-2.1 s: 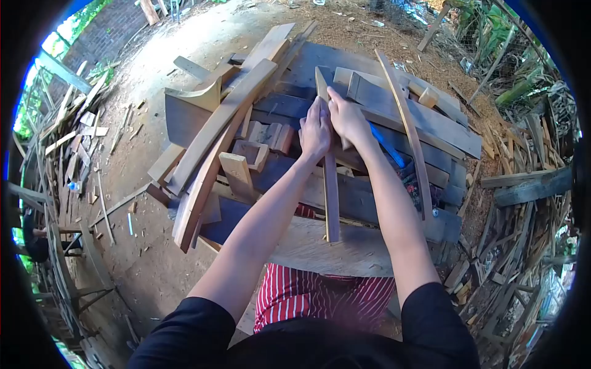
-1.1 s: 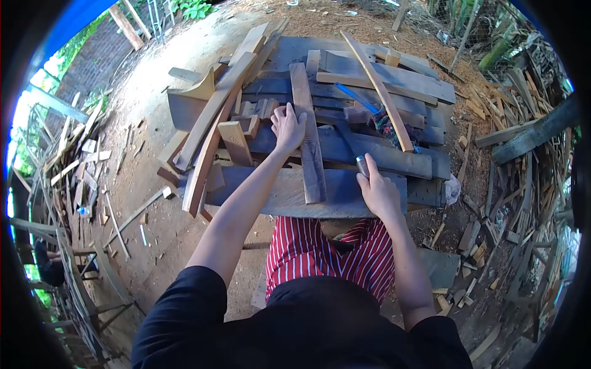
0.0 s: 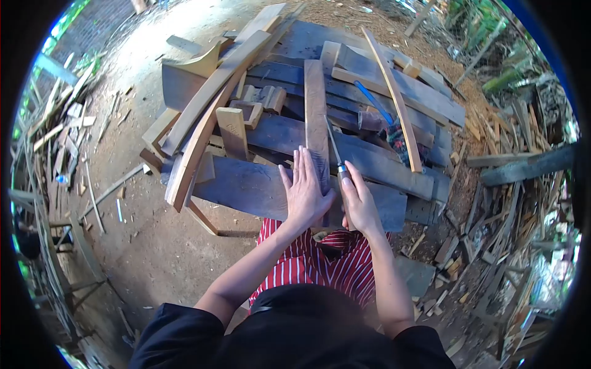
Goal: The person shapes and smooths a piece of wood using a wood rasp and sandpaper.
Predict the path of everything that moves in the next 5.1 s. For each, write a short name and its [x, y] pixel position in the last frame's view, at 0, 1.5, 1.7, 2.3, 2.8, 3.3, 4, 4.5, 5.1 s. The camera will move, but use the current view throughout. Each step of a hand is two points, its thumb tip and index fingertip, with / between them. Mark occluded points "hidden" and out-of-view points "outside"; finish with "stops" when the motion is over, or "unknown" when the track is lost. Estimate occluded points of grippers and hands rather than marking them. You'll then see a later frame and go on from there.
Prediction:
short brown wooden plank: [317, 134] [316, 140] [317, 139] [318, 138] [320, 137] [314, 135] [315, 136] [313, 136] [317, 165]
machete with wooden handle: [341, 168] [340, 161] [339, 153] [340, 149] [356, 157] [360, 156] [344, 161] [341, 157] [344, 190]
left hand: [330, 189]/[302, 150] [311, 107]/[304, 88] [312, 105]/[303, 87] unknown
right hand: [348, 179]/[347, 164] [343, 173]/[345, 156] [343, 163]/[345, 150] [343, 159]/[345, 142] [358, 162]/[362, 147] [363, 164]/[362, 155] [346, 169]/[351, 152] [342, 166]/[345, 149] [344, 202]/[350, 180]

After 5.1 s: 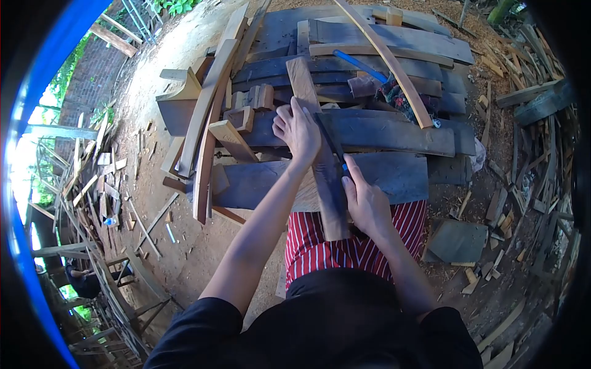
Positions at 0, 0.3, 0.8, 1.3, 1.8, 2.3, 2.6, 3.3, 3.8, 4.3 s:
short brown wooden plank: [319, 148] [324, 155] stops
machete with wooden handle: [344, 168] [352, 177] [352, 178] [351, 170] [354, 175] [351, 169] [350, 153] [370, 161] [374, 162] [359, 176]
left hand: [305, 111]/[292, 96] [297, 87]/[288, 66] [295, 75]/[289, 62] [292, 75]/[288, 63] [293, 74]/[290, 63] [295, 74]/[291, 64] [295, 75]/[291, 63] [321, 107]/[320, 99] [313, 99]/[308, 99] [304, 98]/[293, 80]
right hand: [346, 181]/[350, 156] [354, 188]/[357, 164] [356, 189]/[357, 166] [356, 178]/[355, 158] [361, 183]/[359, 164] [355, 173]/[354, 154] [354, 165]/[353, 142] [371, 171]/[378, 150] [373, 171]/[380, 153] [363, 185]/[368, 159]

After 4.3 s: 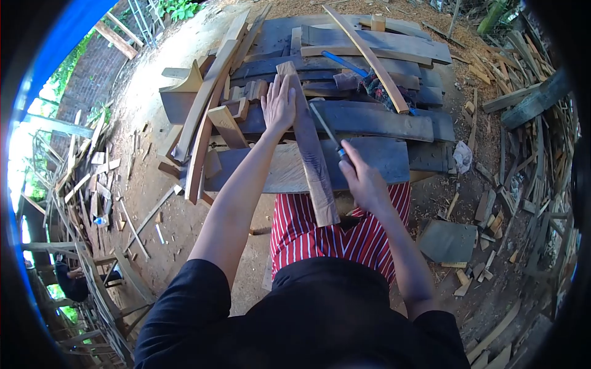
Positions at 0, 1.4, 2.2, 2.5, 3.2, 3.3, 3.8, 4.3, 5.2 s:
short brown wooden plank: [309, 144] [312, 136] [310, 131] [309, 128] [313, 126] [317, 127] [308, 115] [291, 133] [238, 161]
machete with wooden handle: [342, 153] [330, 120] hidden hidden [355, 120] stops
wood rasp with cloth-wrapped handle: [368, 77] [368, 77] [368, 77] [368, 77] [368, 77] [368, 77] [368, 77] [368, 79] [287, 141]
long thin curved wood strip: [371, 56] [371, 56] [371, 56] [371, 56] [371, 56] [371, 56] [371, 56] [362, 46] [363, 38]
left hand: [293, 90]/[285, 76] [287, 85]/[280, 72] [282, 87]/[274, 74] [281, 86]/[266, 77] [270, 86]/[261, 76] [270, 88]/[262, 78] [276, 128]/[277, 115] [303, 161]/[310, 160] [211, 193]/[238, 166]
right hand: [345, 161]/[350, 139] [328, 128]/[327, 109] [308, 96]/[311, 96] [303, 97]/[312, 96] [321, 160]/[327, 136] [327, 155]/[328, 143] [304, 137]/[316, 142] [367, 83]/[371, 69] [304, 150]/[288, 127]

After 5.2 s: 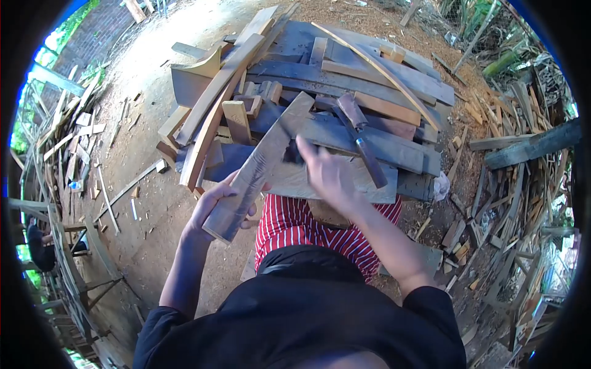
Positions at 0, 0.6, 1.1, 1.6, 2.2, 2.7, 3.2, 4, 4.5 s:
short brown wooden plank: [260, 164] [244, 140] [257, 130] [261, 128] [263, 125] [264, 120] [270, 116] [269, 116] [267, 121]
wood rasp with cloth-wrapped handle: [295, 148] [286, 119] [288, 126] [276, 132] [286, 115] [285, 129] [299, 112] [302, 119] [275, 142]
left hand: [232, 190]/[257, 167] [178, 148]/[221, 147] [223, 153]/[212, 137] [225, 155]/[219, 140] [223, 152]/[218, 134] [218, 153]/[216, 131] [217, 142]/[216, 124] [216, 126]/[221, 111] [169, 135]/[194, 132]
right hand: [315, 162]/[304, 139] [301, 127]/[291, 106] [302, 135]/[296, 107] [301, 150]/[288, 113] [300, 125]/[293, 96] [306, 133]/[298, 109] [307, 120]/[312, 93] [311, 127]/[317, 107] [294, 164]/[296, 135]

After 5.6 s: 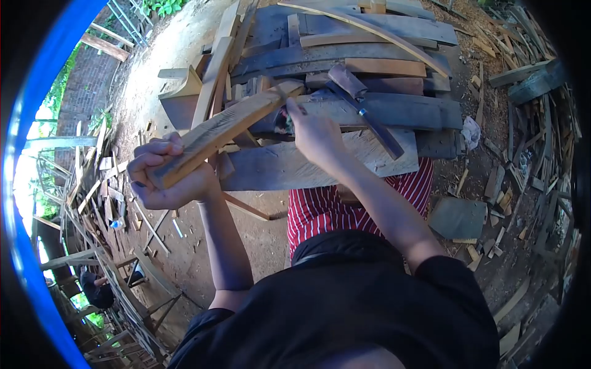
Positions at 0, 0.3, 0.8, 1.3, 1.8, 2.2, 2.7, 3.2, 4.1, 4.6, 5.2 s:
short brown wooden plank: [226, 126] [226, 124] [224, 111] [222, 112] [222, 116] [221, 118] [224, 116] [224, 113] [219, 117] stops
wood rasp with cloth-wrapped handle: [285, 115] [287, 116] [269, 120] [285, 98] [275, 119] [292, 107] [287, 117] [299, 99] [291, 115] [282, 121] [296, 115]
left hand: [135, 189]/[156, 164] [130, 192]/[152, 155] [118, 140]/[140, 139] [128, 139]/[148, 138] [135, 151]/[145, 143] [135, 161]/[144, 148] [134, 161]/[144, 152] [133, 153]/[144, 146] [135, 161]/[146, 150] [144, 164]/[150, 152] [141, 159]/[150, 150]
right hand: [301, 132]/[295, 106] [302, 124]/[294, 99] [292, 146]/[281, 114] [297, 121]/[290, 93] [297, 133]/[289, 113] [304, 113]/[300, 99] [299, 127]/[297, 106] [307, 106]/[305, 98] [304, 119]/[299, 101] [294, 127]/[288, 102] [304, 119]/[301, 100]

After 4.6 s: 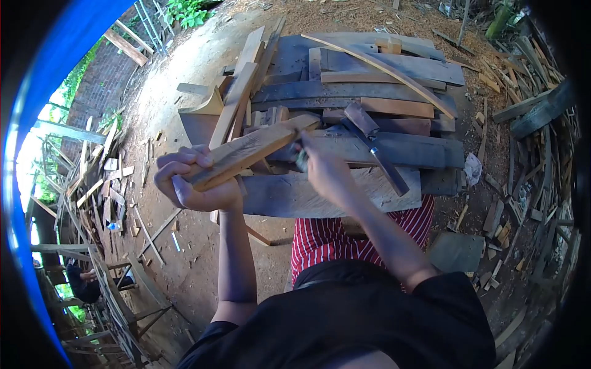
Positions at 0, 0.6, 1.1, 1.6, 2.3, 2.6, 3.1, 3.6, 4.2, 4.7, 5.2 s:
short brown wooden plank: [251, 148] [254, 146] [257, 144] [246, 145] [263, 149] [257, 151] [256, 151] [251, 155] [262, 156] [270, 156] [246, 152]
wood rasp with cloth-wrapped handle: [301, 153] [313, 148] [314, 141] [318, 147] [310, 138] [309, 136] [284, 160] [274, 163] [275, 174] [299, 150] [287, 144]
left hand: [175, 177]/[181, 167] [174, 172]/[183, 165] [176, 170]/[182, 162] [167, 156]/[164, 136] [180, 184]/[191, 161] [178, 194]/[189, 169] [178, 191]/[184, 169] [171, 190]/[175, 174] [193, 193]/[193, 182] [196, 191]/[198, 177] [165, 175]/[169, 163]
right hand: [312, 160]/[308, 136] [320, 153]/[318, 134] [323, 150]/[321, 130] [322, 151]/[329, 135] [320, 152]/[324, 141] [321, 147]/[325, 142] [298, 178]/[305, 168] [293, 175]/[296, 161] [296, 195]/[299, 179] [306, 162]/[311, 149] [297, 154]/[303, 145]

